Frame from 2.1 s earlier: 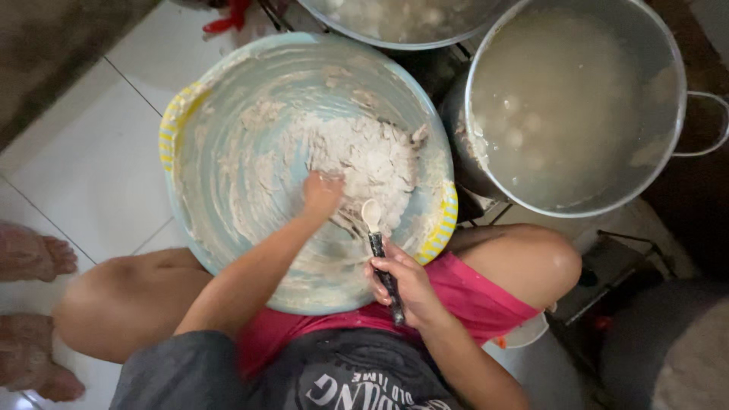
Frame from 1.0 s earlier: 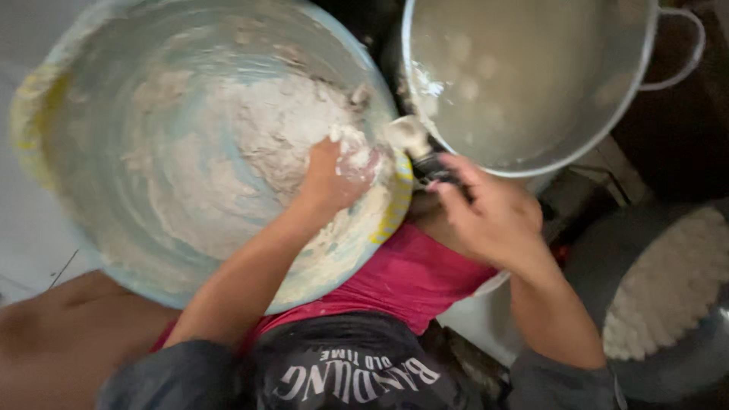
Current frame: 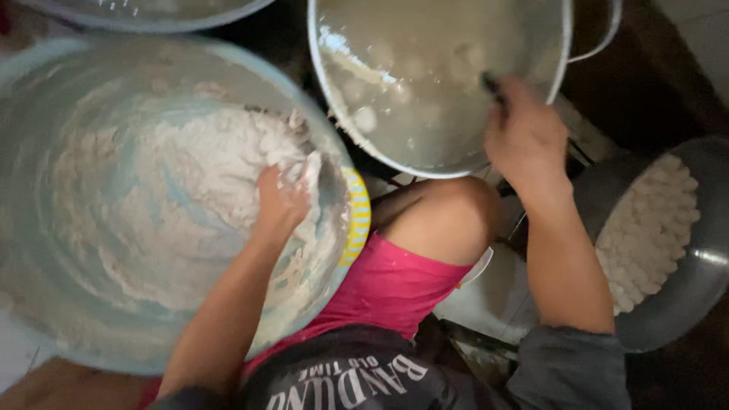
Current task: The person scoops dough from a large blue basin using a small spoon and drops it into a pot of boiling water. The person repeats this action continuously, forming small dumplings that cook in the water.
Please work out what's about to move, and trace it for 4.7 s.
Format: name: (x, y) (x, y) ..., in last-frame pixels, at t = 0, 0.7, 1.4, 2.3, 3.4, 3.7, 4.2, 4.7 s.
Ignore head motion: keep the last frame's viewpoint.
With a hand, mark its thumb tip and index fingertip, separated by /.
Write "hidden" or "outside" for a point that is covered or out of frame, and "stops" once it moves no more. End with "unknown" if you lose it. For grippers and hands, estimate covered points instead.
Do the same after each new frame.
small spoon with black handle: (487, 82) (378, 189) (364, 191) (479, 116) (392, 194) (367, 209) (466, 107) (376, 197)
left hand: (310, 168)/(294, 167) (330, 184)/(310, 168) (349, 191)/(335, 183) (332, 174)/(322, 172) (350, 194)/(335, 192) (344, 201)/(331, 188) (285, 197)/(274, 176) (353, 192)/(339, 186)
right hand: (492, 109)/(497, 83) (401, 206)/(388, 182) (379, 209)/(365, 175) (469, 151)/(473, 132) (410, 211)/(407, 186) (390, 225)/(372, 201) (481, 128)/(480, 106) (396, 215)/(391, 189)

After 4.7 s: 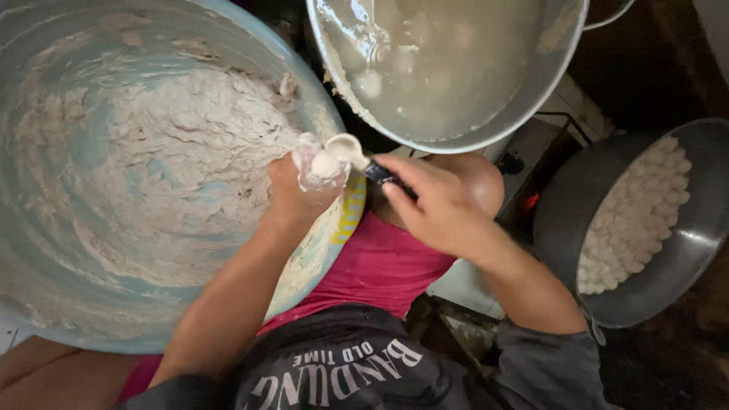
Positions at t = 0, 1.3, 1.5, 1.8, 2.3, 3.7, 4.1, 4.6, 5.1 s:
small spoon with black handle: (371, 169) (348, 175) (361, 167) (473, 73) (446, 96) (475, 52) (404, 132) (351, 148) (418, 34)
pale sticky dough: (216, 134) (205, 130) (207, 131) (241, 140) (225, 145) (230, 135) (205, 137) (193, 130) (200, 129)
left hand: (346, 164)/(332, 156) (334, 170)/(323, 159) (287, 148)/(253, 117) (230, 97)/(208, 87) (269, 98)/(260, 88) (276, 177)/(259, 170) (334, 141)/(307, 142) (320, 147)/(302, 128) (312, 115)/(297, 116)
right hand: (392, 188)/(387, 160) (364, 194)/(351, 162) (390, 184)/(377, 157) (485, 101)/(488, 68) (453, 125)/(459, 91) (492, 76)/(497, 44) (424, 159)/(421, 132) (378, 164)/(354, 136) (426, 78)/(423, 49)

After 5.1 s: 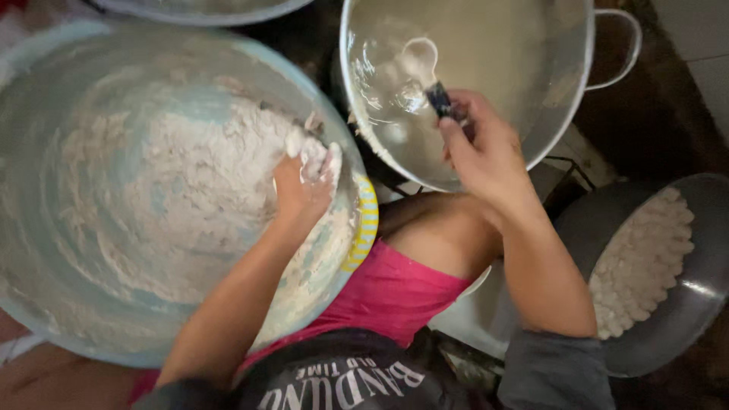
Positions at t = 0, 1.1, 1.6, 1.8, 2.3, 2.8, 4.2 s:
small spoon with black handle: (435, 92) (414, 46) (360, 169) (353, 172) (424, 100) (367, 176) (486, 99)
pale sticky dough: (228, 162) (240, 161) (224, 159) (223, 160) (224, 157) (217, 160) (251, 168)
left hand: (331, 155)/(317, 154) (298, 154)/(286, 150) (340, 162)/(326, 159) (338, 165)/(321, 157) (324, 152)/(312, 157) (336, 170)/(317, 160) (239, 163)/(208, 169)
right hand: (441, 131)/(439, 105) (424, 75)/(430, 46) (381, 192)/(371, 161) (382, 188)/(364, 164) (430, 134)/(420, 105) (394, 192)/(375, 164) (489, 129)/(495, 95)

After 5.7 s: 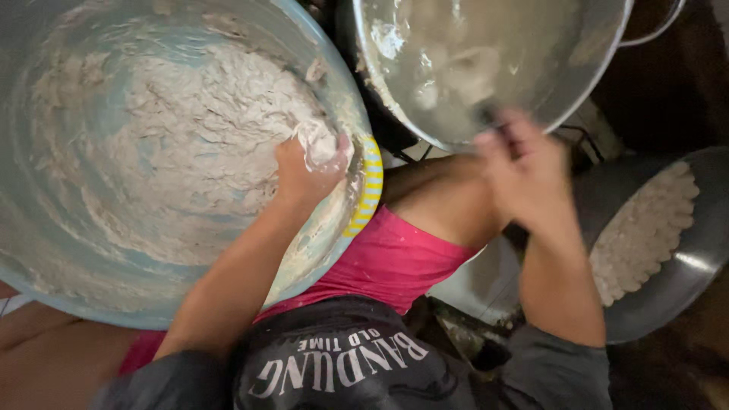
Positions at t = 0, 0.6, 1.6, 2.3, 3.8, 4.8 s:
small spoon with black handle: (485, 109) (400, 136) (384, 156) (436, 124) (388, 149) (373, 150)
left hand: (342, 138)/(328, 147) (285, 149)/(245, 129) (363, 153)/(353, 141) (352, 132)/(336, 136) (329, 126)/(309, 106) (357, 142)/(347, 136)
right hand: (477, 142)/(479, 114) (425, 157)/(412, 128) (403, 178)/(395, 146) (447, 145)/(446, 116) (414, 167)/(397, 135) (391, 172)/(382, 141)

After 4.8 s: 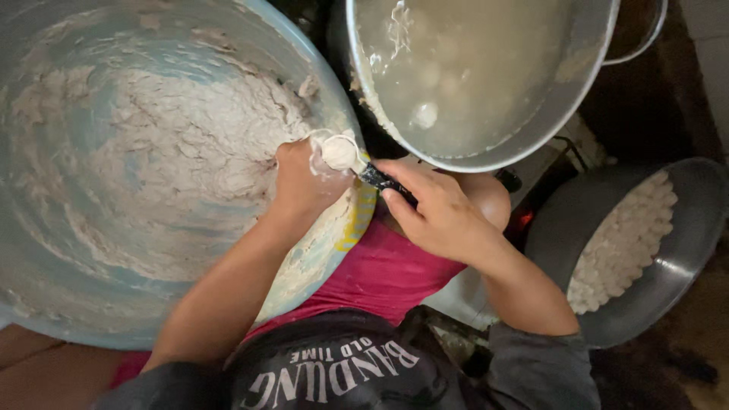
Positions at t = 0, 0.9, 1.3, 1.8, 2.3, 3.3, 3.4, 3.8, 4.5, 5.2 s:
small spoon with black handle: (368, 172) (382, 166) (392, 169) (505, 81) (405, 168) (517, 117) (475, 140) (371, 186) (536, 83) (385, 192)
pale sticky dough: (211, 134) (217, 132) (223, 140) (232, 148) (246, 142) (216, 126) (219, 126) (220, 127) (222, 123) (225, 130)
left hand: (351, 160)/(341, 154) (355, 161)/(340, 150) (299, 140)/(273, 134) (254, 160)/(238, 163) (326, 166)/(314, 161) (324, 147)/(316, 147) (335, 148)/(324, 155) (347, 173)/(335, 163) (324, 159)/(308, 154) (338, 169)/(326, 158)
right hand: (387, 193)/(378, 163) (403, 190)/(396, 155) (419, 184)/(405, 154) (505, 107)/(517, 84) (413, 192)/(419, 166) (505, 144)/(510, 115) (469, 172)/(465, 152) (388, 207)/(372, 173) (521, 114)/(529, 92) (408, 212)/(392, 185)

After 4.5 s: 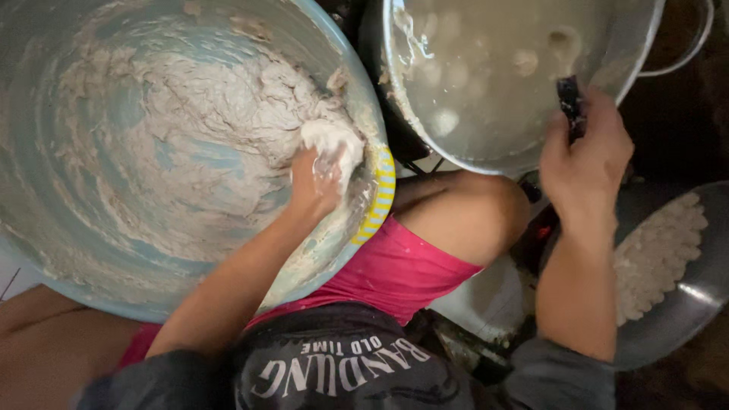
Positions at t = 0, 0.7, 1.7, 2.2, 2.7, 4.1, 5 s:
small spoon with black handle: (567, 89) (405, 189) (433, 181) (478, 164) (398, 186) (481, 162) (396, 189)
pale sticky dough: (251, 112) (254, 117) (257, 117) (254, 120) (237, 116) (253, 117) (227, 123)
left hand: (346, 153)/(330, 148) (358, 164)/(348, 152) (356, 154)/(341, 146) (363, 164)/(351, 159) (348, 160)/(324, 142) (343, 154)/(329, 145) (329, 163)/(317, 147)
right hand: (549, 119)/(559, 97) (426, 210)/(413, 182) (446, 207)/(439, 173) (479, 184)/(480, 155) (422, 205)/(409, 179) (481, 191)/(490, 160) (416, 213)/(399, 179)

